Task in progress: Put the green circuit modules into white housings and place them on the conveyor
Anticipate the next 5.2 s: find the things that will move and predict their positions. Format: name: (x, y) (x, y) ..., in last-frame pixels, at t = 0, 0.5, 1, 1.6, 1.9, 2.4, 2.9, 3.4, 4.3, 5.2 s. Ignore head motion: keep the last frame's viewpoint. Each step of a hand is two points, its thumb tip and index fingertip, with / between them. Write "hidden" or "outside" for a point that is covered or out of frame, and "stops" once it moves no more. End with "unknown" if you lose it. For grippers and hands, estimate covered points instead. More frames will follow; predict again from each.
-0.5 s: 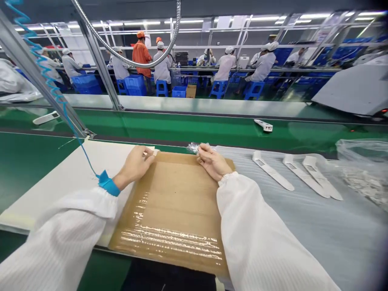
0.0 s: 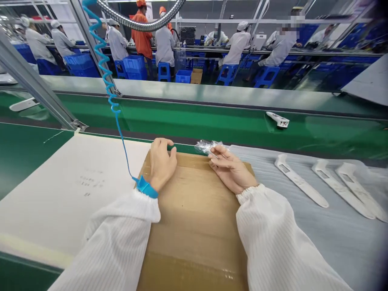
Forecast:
white housing cover with window: (301, 181) (301, 181) (301, 181) (301, 181) (301, 181) (301, 181) (301, 181) (301, 181) (230, 151) (208, 154)
green circuit module in white shell: (278, 119) (278, 119) (278, 119) (278, 119) (247, 116) (204, 123) (203, 162) (172, 141) (189, 147) (210, 151)
left hand: (173, 148)/(174, 146) (172, 150)/(173, 147) (172, 150)/(173, 148) (173, 150)/(174, 148) (174, 150)/(176, 148) (177, 145)/(176, 140) (200, 169)/(198, 176) (176, 143)/(178, 152) (202, 157)/(196, 158) (199, 156)/(201, 147)
right hand: (212, 161)/(217, 148) (212, 159)/(215, 148) (212, 159)/(215, 148) (227, 139)/(229, 134) (248, 117)/(253, 115) (216, 113)/(213, 113) (210, 156)/(209, 158) (222, 142)/(222, 144) (225, 146)/(223, 143) (215, 156)/(208, 150)

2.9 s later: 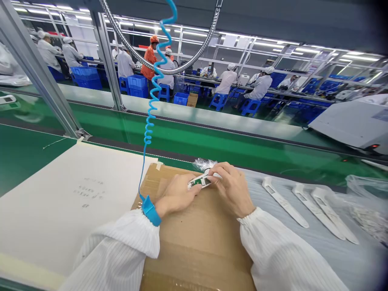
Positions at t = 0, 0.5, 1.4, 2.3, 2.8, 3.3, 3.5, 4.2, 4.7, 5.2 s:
white housing cover with window: (285, 202) (285, 202) (229, 171) (211, 172) (222, 186) (226, 187) (212, 174) (216, 176) (212, 173) (212, 170)
green circuit module in white shell: (202, 179) (177, 157) (193, 165) (215, 169) (225, 181) (229, 183) (215, 172) (218, 174) (214, 173) (213, 172)
left hand: (200, 186)/(199, 193) (180, 160)/(181, 168) (205, 175)/(198, 175) (201, 174)/(202, 166) (221, 198)/(212, 185) (222, 199)/(211, 184) (211, 181)/(207, 168) (209, 185)/(206, 176) (211, 175)/(201, 191) (203, 171)/(202, 175)
right hand: (210, 175)/(209, 177) (218, 162)/(219, 164) (224, 166)/(221, 164) (215, 174)/(209, 168) (239, 164)/(221, 169) (238, 164)/(229, 175) (218, 168)/(209, 170) (225, 167)/(219, 170) (221, 169)/(213, 165) (215, 171)/(209, 166)

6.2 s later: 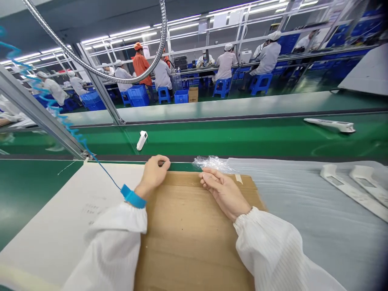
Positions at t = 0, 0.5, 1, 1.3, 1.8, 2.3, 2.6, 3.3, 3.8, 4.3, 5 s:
left hand: (167, 161)/(168, 162) (174, 172)/(177, 173) (174, 173)/(177, 174) (174, 173)/(177, 175) (174, 173)/(177, 174) (174, 173)/(177, 175) (174, 172)/(176, 172) (174, 173)/(174, 169) (174, 173)/(174, 170) stops

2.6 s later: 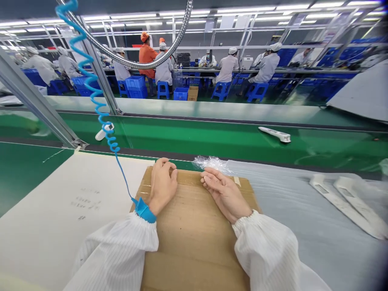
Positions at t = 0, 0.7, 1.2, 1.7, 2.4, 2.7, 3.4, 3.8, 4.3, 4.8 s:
green circuit module in white shell: (275, 134) (275, 134) (275, 134) (275, 134) (275, 134) (275, 134) (275, 134) (275, 134) (194, 124) (80, 144)
left hand: (174, 170)/(176, 170) (174, 170)/(174, 166) (174, 170)/(174, 167) (174, 170)/(175, 168) (174, 170)/(175, 169) (174, 170)/(175, 169) (168, 168)/(172, 167) (168, 169)/(174, 167) (167, 168)/(175, 167) (171, 161)/(173, 159)
right hand: (206, 176)/(206, 170) (205, 176)/(206, 169) (205, 176)/(206, 169) (205, 176)/(206, 169) (205, 176)/(205, 169) (205, 177)/(205, 169) (207, 175)/(206, 169) (233, 152)/(235, 150) (210, 134)/(211, 132) (207, 140)/(204, 139)

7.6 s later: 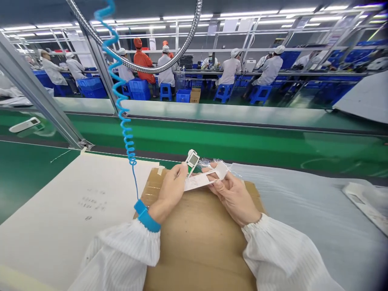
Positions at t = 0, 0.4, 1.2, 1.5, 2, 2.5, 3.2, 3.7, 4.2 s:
white housing cover with window: (205, 178) (209, 174) (222, 178) (204, 183) (217, 176) (166, 128) (95, 131) stops
green circuit module in white shell: (190, 164) (211, 170) (225, 180) (207, 184) (217, 177) (165, 128) (95, 131) stops
left hand: (189, 165)/(191, 172) (203, 181)/(205, 172) (207, 181)/(200, 169) (217, 188)/(213, 173) (204, 183)/(205, 176) (160, 136)/(158, 136) (184, 165)/(183, 163) (179, 172)/(182, 170) (179, 172)/(181, 168)
right hand: (215, 178)/(211, 165) (216, 176)/(210, 167) (229, 166)/(215, 168) (213, 176)/(203, 175) (231, 165)/(217, 167) (215, 171)/(210, 170) (212, 176)/(210, 171) (207, 185)/(209, 170) (207, 183)/(209, 171)

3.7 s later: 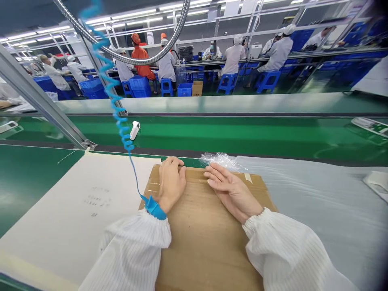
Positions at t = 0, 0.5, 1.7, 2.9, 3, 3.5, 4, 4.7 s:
left hand: (181, 168)/(184, 166) (181, 168)/(183, 164) (181, 169)/(184, 165) (179, 168)/(183, 171) (179, 167)/(183, 171) (175, 173)/(183, 165) (174, 175)/(184, 165) (176, 171)/(185, 166)

